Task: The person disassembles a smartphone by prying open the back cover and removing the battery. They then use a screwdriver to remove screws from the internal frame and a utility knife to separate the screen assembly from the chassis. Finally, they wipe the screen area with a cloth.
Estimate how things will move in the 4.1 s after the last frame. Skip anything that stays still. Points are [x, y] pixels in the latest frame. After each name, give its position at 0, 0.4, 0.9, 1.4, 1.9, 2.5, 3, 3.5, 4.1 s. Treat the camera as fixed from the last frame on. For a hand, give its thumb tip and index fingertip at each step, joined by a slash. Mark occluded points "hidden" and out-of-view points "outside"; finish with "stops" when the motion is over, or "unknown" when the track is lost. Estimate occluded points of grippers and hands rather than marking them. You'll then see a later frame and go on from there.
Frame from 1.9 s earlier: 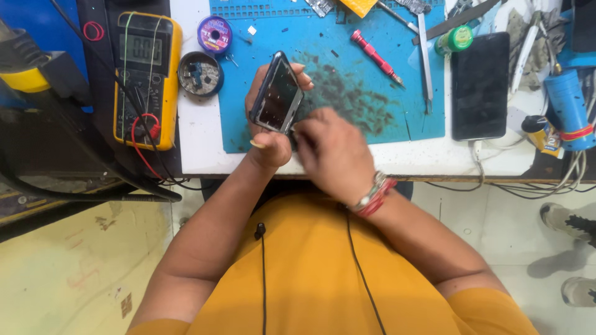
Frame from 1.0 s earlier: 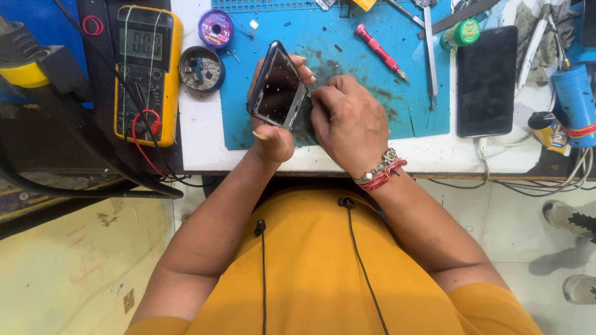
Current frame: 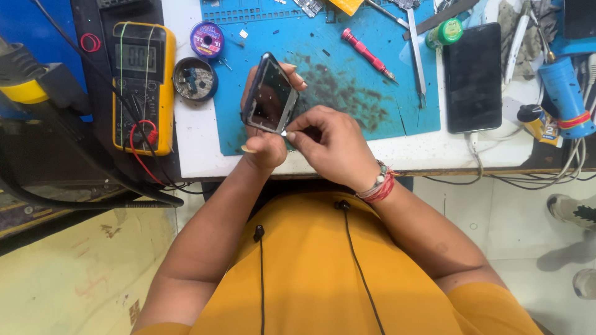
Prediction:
smartphone chassis: [270, 95] [257, 85] [296, 114] [304, 122] [304, 122] [296, 119] stops
pink utility knife: [312, 136] [394, 90] stops
dirty gray cloth: [521, 42] [521, 42] [521, 42] [521, 42] [459, 59] [305, 100] [317, 100] [324, 100] [322, 99]
left hand: [250, 152]/[289, 72] [227, 126]/[272, 61] [287, 113]/[309, 101] [291, 159]/[310, 158] [327, 167]/[320, 153] [326, 156]/[320, 137] [319, 153]/[317, 140] stops
right hand: [293, 137]/[295, 132] [346, 100]/[348, 83] [330, 155]/[339, 104] [527, 69]/[540, 54] [473, 75]/[488, 65] [323, 102]/[324, 97] [336, 103]/[339, 98] [335, 105]/[346, 102] [342, 104]/[349, 100]

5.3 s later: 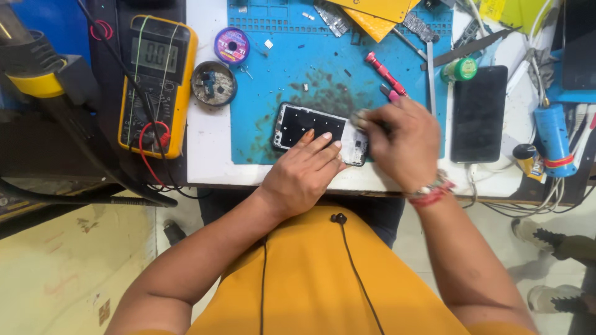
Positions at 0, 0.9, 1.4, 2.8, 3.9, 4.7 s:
smartphone chassis: [321, 134] [324, 135] [326, 135] [328, 144] [318, 140] [313, 144]
dirty gray cloth: [361, 121] [375, 141] [377, 127] [411, 158] [357, 143] [279, 95]
left hand: [341, 169]/[337, 157] [345, 165]/[340, 154] [344, 166]/[340, 157] [307, 146]/[310, 154] [340, 183]/[330, 156] [339, 180]/[331, 152]
right hand: [364, 123]/[371, 122] [367, 133]/[377, 142] [374, 123]/[385, 134] [413, 161]/[415, 159] [359, 137]/[365, 135] [287, 97]/[288, 93]

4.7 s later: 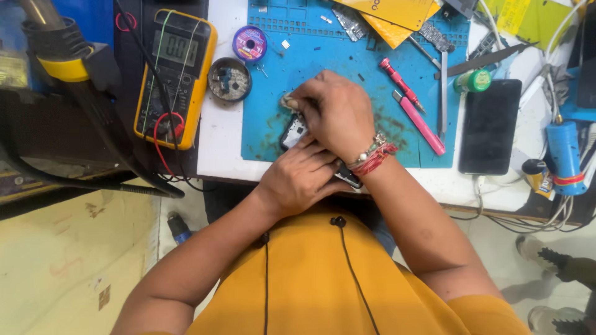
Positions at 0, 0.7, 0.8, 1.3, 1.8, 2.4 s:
smartphone chassis: [321, 152] [328, 149] [329, 148] [332, 145] [331, 146] [335, 151]
dirty gray cloth: [291, 102] [281, 135] [280, 133] [370, 144] [380, 150] [394, 183]
right hand: [299, 105]/[300, 101] [298, 130]/[281, 132] [296, 131]/[286, 131] [376, 147]/[378, 144] [379, 151]/[387, 148] [405, 186]/[407, 187]

